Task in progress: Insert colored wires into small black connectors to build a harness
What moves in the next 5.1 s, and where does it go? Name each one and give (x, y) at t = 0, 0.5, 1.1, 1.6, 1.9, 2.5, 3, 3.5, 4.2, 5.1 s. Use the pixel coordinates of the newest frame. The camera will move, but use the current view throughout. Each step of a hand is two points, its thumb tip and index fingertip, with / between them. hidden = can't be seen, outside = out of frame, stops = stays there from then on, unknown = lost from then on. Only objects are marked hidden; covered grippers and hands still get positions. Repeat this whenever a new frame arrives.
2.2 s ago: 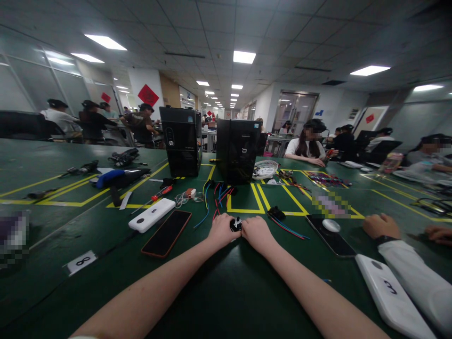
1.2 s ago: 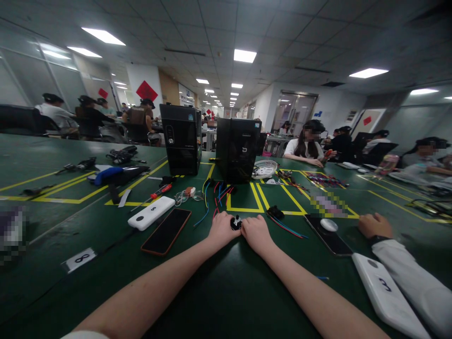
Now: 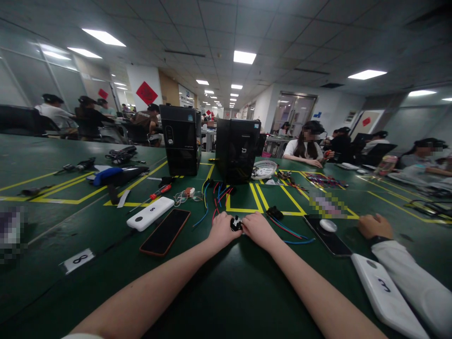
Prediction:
small black connector with wires: (236, 223) (236, 224) (236, 224) (238, 225) (239, 225) (252, 221) (254, 219) (253, 220) hidden hidden
black connector with red and blue wires: (232, 189) (232, 189) (232, 189) (232, 189) (232, 189) (232, 189) (232, 190) (242, 207) (237, 224) (237, 227)
long blue wire: (294, 241) (293, 243) (292, 242) (294, 242) (294, 242) (299, 249) stops
long red wire: hidden hidden hidden hidden hidden (215, 230) (209, 229) (232, 267) (257, 287) (265, 295)
left hand: (241, 231)/(234, 223) (241, 230)/(234, 224) (241, 231)/(234, 223) (243, 232)/(235, 221) (245, 234)/(238, 214) (225, 211)/(221, 214) (225, 200)/(223, 200) (248, 224)/(239, 225) (237, 234)/(236, 215) (240, 235)/(240, 224)
right hand: (243, 225)/(245, 228) (242, 226)/(245, 228) (243, 220)/(246, 224) (250, 218)/(254, 220) (246, 222)/(245, 214) (253, 221)/(252, 217) (256, 219)/(256, 215) (255, 216)/(252, 211) (245, 225)/(242, 223) (243, 221)/(246, 229)

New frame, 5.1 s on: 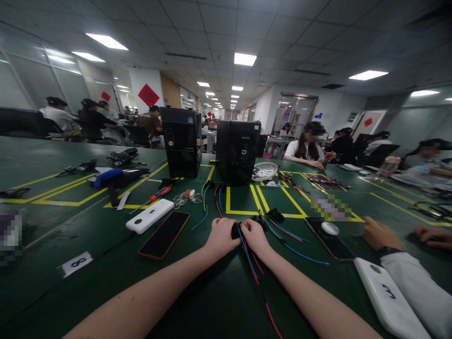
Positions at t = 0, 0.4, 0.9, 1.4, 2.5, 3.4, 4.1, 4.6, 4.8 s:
long red wire: (265, 299) (264, 296) (265, 294) (265, 293) (266, 283) (264, 286) (263, 283) (278, 281) (277, 281)
left hand: (239, 237)/(239, 227) (241, 236)/(237, 226) (236, 232)/(235, 222) (236, 233)/(235, 224) (238, 232)/(235, 220) (240, 235)/(236, 224) (242, 237)/(238, 223) (242, 240)/(245, 219) (233, 231)/(240, 219)
right hand: (243, 224)/(245, 232) (247, 217)/(248, 225) (241, 228)/(244, 234) (239, 229)/(237, 236) (246, 218)/(248, 217) (243, 218)/(242, 220) (257, 244)/(257, 246) (248, 227)/(248, 226) (244, 235)/(242, 227)

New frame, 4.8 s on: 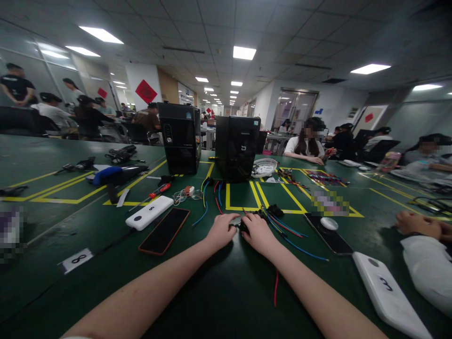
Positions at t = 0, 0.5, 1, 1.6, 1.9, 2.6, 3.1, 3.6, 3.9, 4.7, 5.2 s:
black connector with red and blue wires: (242, 226) (254, 215) (259, 215) stops
black connector with red and blue wires: (218, 184) (218, 184) (227, 216) (230, 223) (233, 225) (235, 229) (233, 227) (232, 227) (233, 226) (234, 229) (232, 225)
long red wire: (277, 275) (293, 244) stops
long red wire: (215, 199) (215, 199) (247, 268) (259, 280) (264, 286) (269, 289) (267, 279) (259, 269) (261, 270) hidden hidden
left hand: (233, 227)/(240, 215) (228, 219)/(224, 221) (229, 216)/(232, 214) (234, 233)/(232, 217) (238, 236)/(237, 222) (242, 240)/(237, 230) (237, 235)/(234, 225) (238, 234)/(233, 226) (237, 234)/(232, 225) (236, 233)/(234, 229) (237, 230)/(230, 222)
right hand: (244, 230)/(242, 222) (251, 228)/(250, 223) (242, 227)/(242, 224) (241, 227)/(241, 234) (241, 226)/(243, 230) (241, 226)/(242, 232) (246, 219)/(247, 224) (237, 230)/(239, 234) (245, 214)/(244, 219) (234, 229)/(236, 231) (243, 217)/(244, 220)

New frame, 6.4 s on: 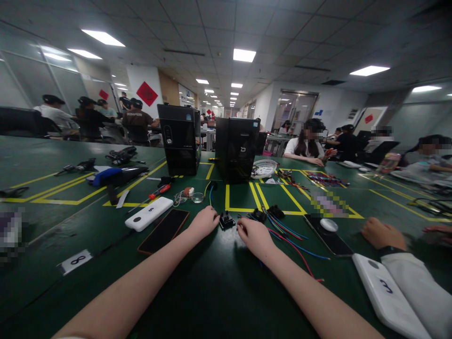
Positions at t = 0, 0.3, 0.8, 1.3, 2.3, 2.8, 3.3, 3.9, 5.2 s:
black connector with red and blue wires: (226, 221) (234, 225) stops
black connector with yellow and blue wires: (213, 186) (219, 190) (232, 205) (235, 210) (219, 203) (219, 211) (227, 213) (225, 215) (221, 215)
long red wire: hidden hidden hidden hidden (281, 266) (286, 271) (288, 273) hidden hidden
left hand: (220, 216)/(218, 220) (230, 224)/(230, 228) (236, 239)/(224, 249) (226, 220)/(226, 216) (223, 202)/(224, 208) (217, 202)/(225, 209) (226, 209)/(225, 205) (225, 209)/(226, 205) (221, 208)/(222, 205)
right hand: (239, 226)/(238, 227) (239, 226)/(239, 229) (239, 227)/(239, 230) (231, 237)/(232, 237) (236, 229)/(235, 235) (251, 242)/(250, 247) (241, 218)/(241, 219) (227, 209)/(227, 213) (222, 217)/(222, 222)

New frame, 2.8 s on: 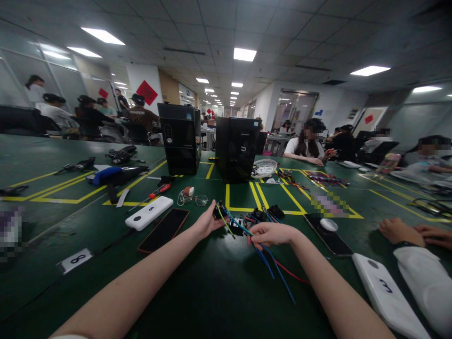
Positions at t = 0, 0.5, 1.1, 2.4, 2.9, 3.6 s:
left hand: (217, 201)/(225, 209) (226, 208)/(225, 205) (225, 208)/(226, 205) (221, 208)/(222, 204) stops
right hand: (252, 241)/(250, 246) (241, 217)/(241, 218) (227, 208)/(227, 212) (222, 216)/(222, 222) (223, 216)/(223, 223) (224, 211)/(226, 210)

